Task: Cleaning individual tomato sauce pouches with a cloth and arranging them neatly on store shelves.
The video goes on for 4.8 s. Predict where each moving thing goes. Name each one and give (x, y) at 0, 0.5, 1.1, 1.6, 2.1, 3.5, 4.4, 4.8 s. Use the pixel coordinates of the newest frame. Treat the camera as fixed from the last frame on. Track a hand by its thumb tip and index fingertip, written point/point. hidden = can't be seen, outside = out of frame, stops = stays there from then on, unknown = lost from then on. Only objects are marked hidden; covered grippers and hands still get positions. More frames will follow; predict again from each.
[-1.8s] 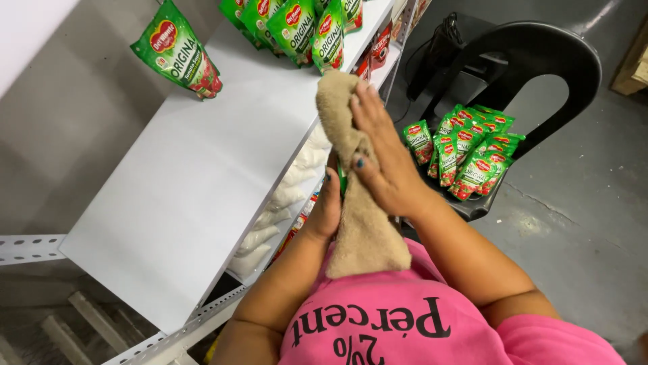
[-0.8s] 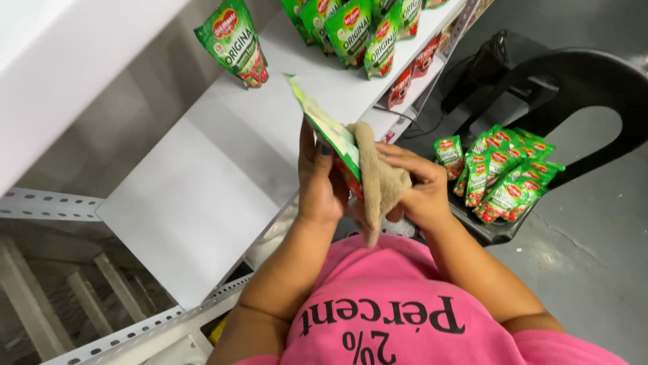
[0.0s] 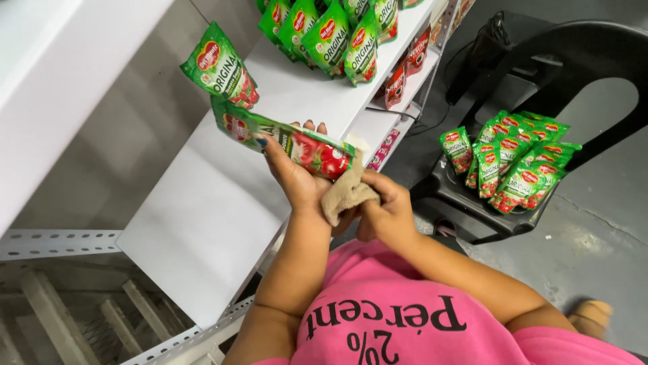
beige cloth: (347, 193) (387, 189) (360, 165) (330, 159) (317, 150) (491, 168) (522, 134) (514, 155)
green tomato sauce pouch: (286, 140) (293, 136) (299, 118) (236, 94) (232, 90) hidden (251, 88) (251, 88)
green tomato sauce pouch: hidden hidden hidden hidden hidden (500, 152) (519, 131) (510, 140)
left hand: (260, 135)/(284, 129) (295, 137)/(266, 127) (284, 118)/(282, 115) (228, 104)/(212, 97) (234, 121)/(209, 111) (472, 191)/(473, 173) (498, 155)/(496, 145) (488, 167)/(490, 148)
right hand: (368, 201)/(355, 177) (413, 172)/(390, 152) (339, 142)/(340, 116) (254, 132)/(267, 101) (253, 130)/(266, 95) (477, 177)/(496, 171) (520, 162)/(528, 123) (523, 152)/(528, 111)

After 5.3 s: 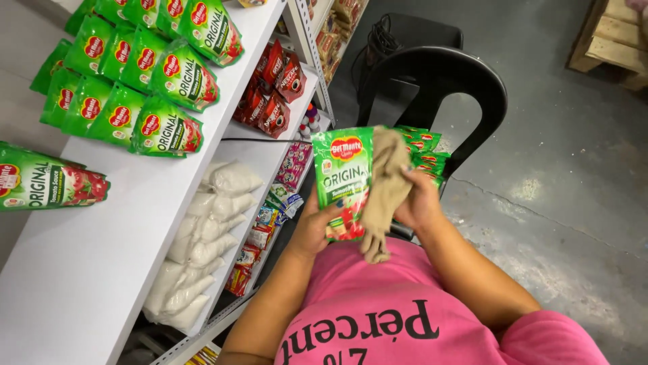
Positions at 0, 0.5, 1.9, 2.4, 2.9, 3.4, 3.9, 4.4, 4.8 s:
beige cloth: (385, 191) (345, 194) (425, 134) (442, 110) (354, 188) (340, 203) (315, 215) (183, 272) (145, 275)
green tomato sauce pouch: (344, 185) (335, 140) (358, 215) (340, 209) (303, 167) (284, 166) (215, 198) (103, 221) (93, 218)
left hand: (342, 207)/(330, 173) (349, 174)/(337, 145) (332, 199)/(382, 226) (337, 197)/(375, 189) (277, 156)/(307, 149) (255, 160)/(276, 141) (225, 198)/(194, 198) (102, 216)/(80, 221) (119, 239)/(75, 241)
right hand: (401, 176)/(385, 147) (344, 237)/(343, 192) (435, 118)/(418, 104) (468, 98)/(451, 88) (361, 214)/(350, 192) (347, 230)/(330, 202) (320, 211)/(287, 178) (142, 257)/(132, 206) (111, 253)/(115, 200)

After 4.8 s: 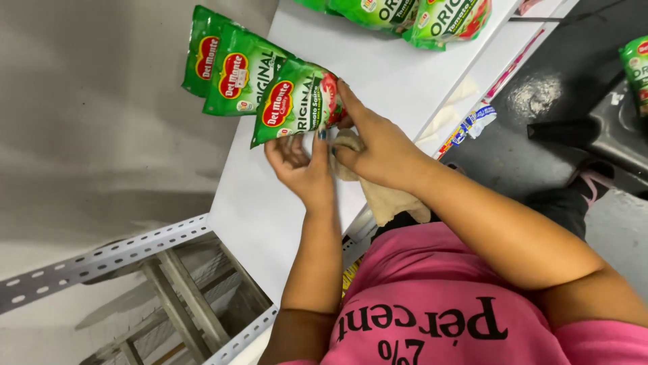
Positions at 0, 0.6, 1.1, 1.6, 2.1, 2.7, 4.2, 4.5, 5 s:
beige cloth: (377, 188) (479, 107) outside outside outside outside outside outside outside
green tomato sauce pouch: (297, 101) (278, 77) stops
left hand: (324, 131)/(280, 127) (456, 156)/(421, 125) (541, 175)/(541, 157) (547, 179)/(539, 165) (557, 169)/(549, 145) outside outside outside outside
right hand: (340, 154)/(341, 83) (478, 109)/(494, 55) outside outside outside outside outside outside outside

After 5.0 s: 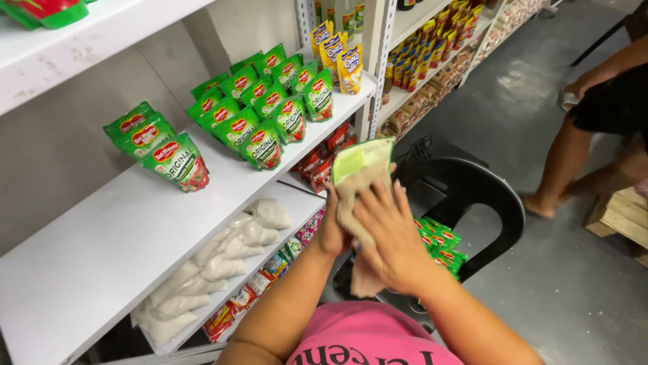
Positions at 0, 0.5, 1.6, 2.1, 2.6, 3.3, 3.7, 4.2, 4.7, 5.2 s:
beige cloth: (362, 218) (311, 251) (238, 211) (229, 205) (333, 229) (425, 254) (408, 267) (391, 237) (299, 255) (293, 243)
green tomato sauce pouch: (362, 167) (315, 178) (226, 162) (221, 160) (203, 162) stops
green tomato sauce pouch: hidden hidden (445, 251) (445, 251) (445, 251) (445, 238) (420, 244) (377, 199) (305, 192) (287, 225)
left hand: (326, 183)/(371, 162) (273, 178)/(322, 157) (222, 174)/(199, 165) (220, 176)/(196, 166) (243, 181)/(206, 169) (377, 235)/(379, 218) (383, 242)/(386, 224) (372, 183)/(382, 170) (290, 199)/(314, 172) (288, 228)/(295, 204)
right hand: (360, 239)/(353, 200) (341, 262)/(318, 258) (234, 190)/(244, 164) (225, 185)/(239, 160) (343, 217)/(350, 206) (425, 250)/(454, 246) (417, 259)/(422, 263) (391, 237)/(392, 217) (294, 258)/(300, 198) (287, 226)/(291, 177)

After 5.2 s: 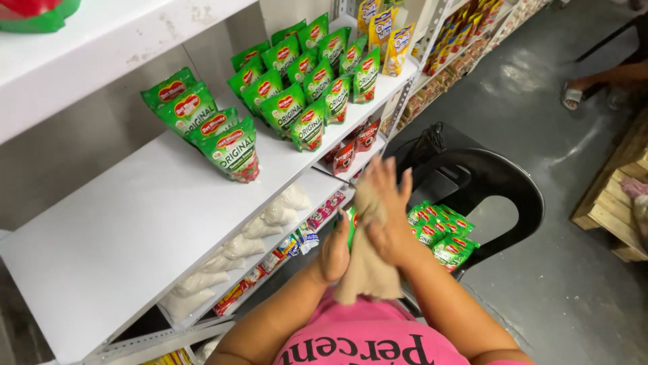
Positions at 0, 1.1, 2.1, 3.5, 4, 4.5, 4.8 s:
beige cloth: (369, 248) (369, 236) (329, 224) (228, 228) (224, 232) (305, 225) (368, 242)
green tomato sauce pouch: (351, 225) (343, 184) (281, 179) (182, 143) (174, 143) (157, 136) (157, 136)
left hand: (347, 226)/(354, 200) (369, 206)/(325, 155) (256, 196)/(269, 152) (167, 160)/(161, 159) (161, 159)/(153, 156) (265, 217)/(262, 199) (367, 267)/(376, 250)
right hand: (363, 228)/(366, 172) (366, 243)/(363, 201) (341, 217)/(324, 182) (188, 180)/(207, 153) (184, 182)/(200, 154) (318, 213)/(310, 204) (380, 238)/(369, 239)

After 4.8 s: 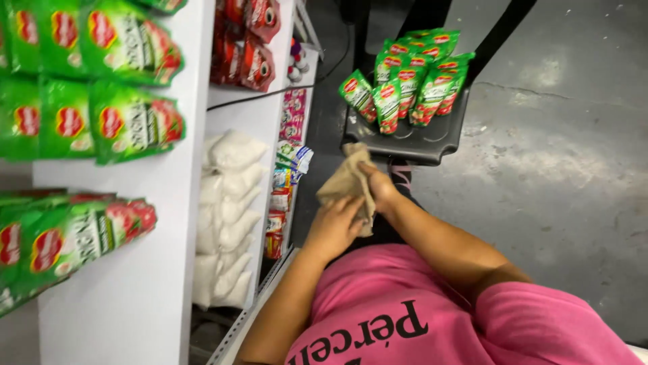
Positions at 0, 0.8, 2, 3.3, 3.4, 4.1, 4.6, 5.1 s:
beige cloth: (349, 185) (419, 95) (403, 239) (379, 222) (385, 238) (444, 181) (401, 249) (337, 267)
green tomato sauce pouch: (407, 88) (400, 55) (385, 292) (355, 364) (363, 358) outside outside outside
left hand: (361, 223)/(361, 197) (382, 204)/(373, 182) (329, 196)/(346, 155) (326, 228)/(319, 174) (326, 226)/(325, 171) (451, 266)/(306, 202) (336, 224)/(339, 156) (277, 280)/(282, 216)
right hand: (362, 165)/(350, 168) (379, 112)/(375, 104) (436, 255)/(388, 225) (399, 243)/(377, 210) (399, 263)/(372, 238) (414, 196)/(434, 150) (388, 239)/(364, 196) (331, 252)/(292, 245)

